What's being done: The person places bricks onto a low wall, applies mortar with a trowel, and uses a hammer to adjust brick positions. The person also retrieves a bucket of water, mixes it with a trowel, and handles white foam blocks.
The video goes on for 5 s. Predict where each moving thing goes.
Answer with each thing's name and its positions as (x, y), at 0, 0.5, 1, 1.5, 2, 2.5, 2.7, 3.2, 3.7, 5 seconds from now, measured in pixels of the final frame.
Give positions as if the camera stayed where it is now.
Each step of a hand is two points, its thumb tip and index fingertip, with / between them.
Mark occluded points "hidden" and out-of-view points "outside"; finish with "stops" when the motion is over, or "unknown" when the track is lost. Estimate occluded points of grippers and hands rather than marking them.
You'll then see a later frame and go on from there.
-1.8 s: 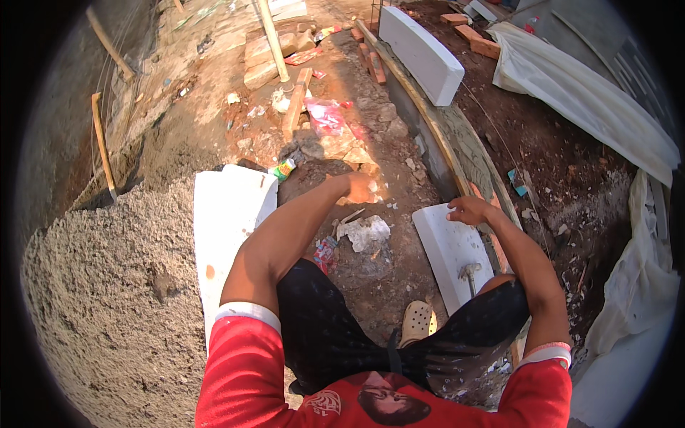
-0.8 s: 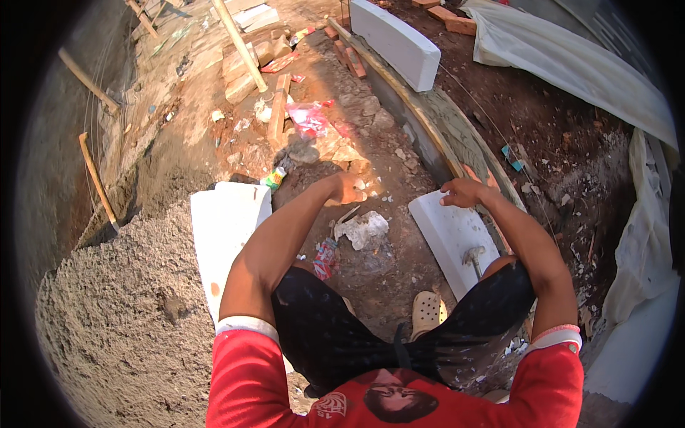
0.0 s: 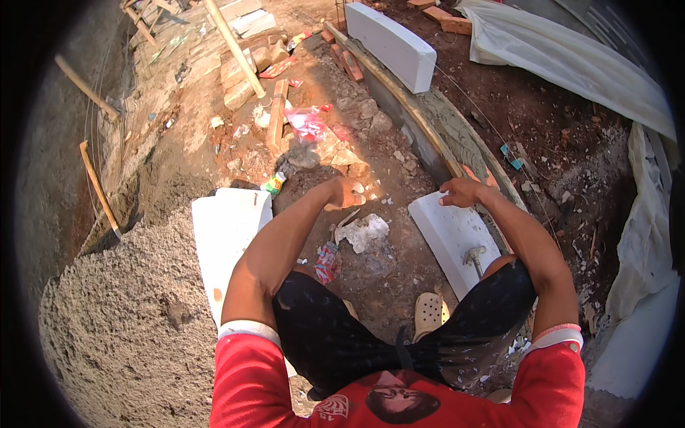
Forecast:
left hand: (363, 200)/(359, 187) (366, 199)/(360, 187) (367, 198)/(361, 186) (368, 197)/(362, 185) (366, 198)/(360, 185) (364, 197)/(358, 185) (365, 197)/(360, 185) (391, 194)/(386, 181) (448, 217)/(443, 207) (417, 199)/(416, 190)
right hand: (441, 202)/(442, 191) (440, 202)/(441, 188) (442, 202)/(443, 192) (441, 202)/(443, 189) (440, 202)/(441, 189) (440, 201)/(441, 188) (440, 201)/(441, 188) (447, 213)/(449, 203) (500, 224)/(505, 209) (474, 216)/(473, 203)

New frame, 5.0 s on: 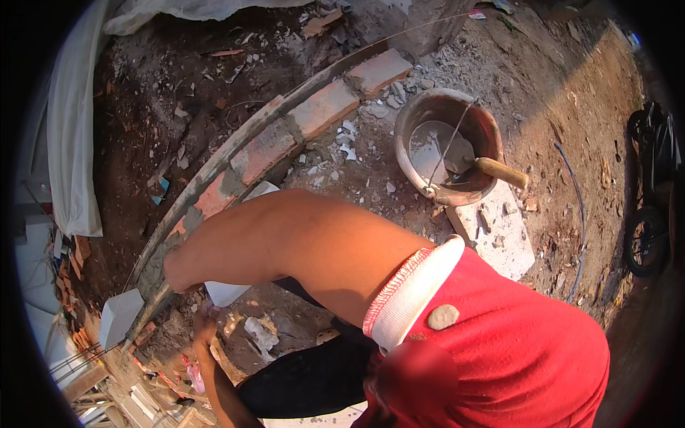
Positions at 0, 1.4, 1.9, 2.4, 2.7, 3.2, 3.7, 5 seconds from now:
left hand: (218, 309)/(214, 301) (267, 260)/(257, 243) (261, 260)/(252, 244) (251, 269)/(236, 253) (250, 273)/(237, 259) (242, 277)/(230, 262) (259, 259)/(246, 243) (263, 208)/(251, 211)
right hand: (203, 281)/(195, 279) (232, 231)/(225, 219) (232, 234)/(222, 225) (224, 243)/(217, 230) (254, 210)/(249, 196) (303, 221)/(291, 203) (302, 228)/(291, 210) (296, 233)/(286, 218)

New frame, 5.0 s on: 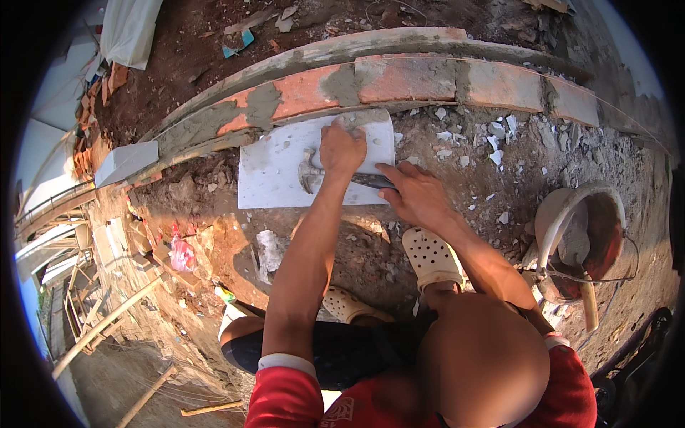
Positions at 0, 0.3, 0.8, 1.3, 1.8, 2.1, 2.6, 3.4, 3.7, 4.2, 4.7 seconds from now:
white foam block: (312, 162) (312, 162) (318, 165) (316, 166) (317, 172) (318, 180) (315, 191) (203, 271) (205, 282) (211, 263) (205, 254)
claw hammer with black grip: (353, 178) (351, 178) (350, 177) (349, 175) (355, 174) (358, 175) (363, 176) (319, 213) (314, 212) (297, 211) (301, 213)
left hand: (359, 132)/(340, 124) (332, 128)/(320, 122) (250, 177)/(248, 186) (249, 176)/(243, 187) (250, 186)/(245, 192) (252, 205)/(251, 210) (258, 221)/(266, 227) (195, 299)/(161, 295) (185, 316)/(163, 311) (184, 293)/(156, 288) (178, 268)/(149, 262)
right hand: (387, 193)/(384, 167) (386, 193)/(386, 160) (386, 194)/(395, 151) (389, 191)/(389, 157) (395, 185)/(391, 157) (398, 184)/(392, 158) (405, 184)/(401, 162) (354, 233)/(361, 225) (345, 230)/(351, 222) (317, 225)/(334, 225) (325, 221)/(343, 218)

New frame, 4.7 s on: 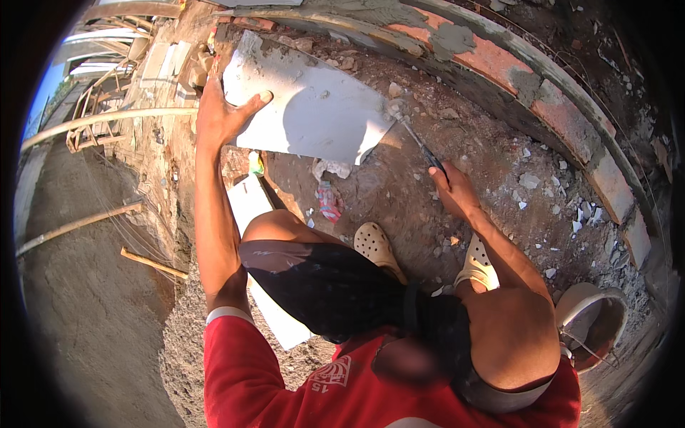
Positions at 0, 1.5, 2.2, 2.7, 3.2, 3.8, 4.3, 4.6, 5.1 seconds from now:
white foam block: (305, 105) (291, 100) (294, 101) (295, 111) (294, 110) (290, 112) (301, 106) (302, 101) (311, 96)
claw hammer with black grip: (420, 142) (381, 126) (369, 113) (395, 134) (336, 92) (335, 92) (391, 148) (427, 171) (411, 166)
left hand: (264, 96)/(231, 72) (234, 69)/(235, 74) (234, 82)/(231, 71) (230, 84)/(233, 83) (238, 73)/(240, 73) (237, 77)/(237, 76) (231, 71)/(236, 68) (235, 56)/(242, 59) (242, 47)/(244, 41)
right hand: (430, 164)/(440, 175) (402, 140)/(416, 151) (406, 137)/(416, 142) (420, 160)/(423, 175) (364, 116)/(377, 127) (371, 123)/(380, 139) (411, 174)/(414, 190) (432, 200)/(442, 194) (427, 181)/(442, 173)

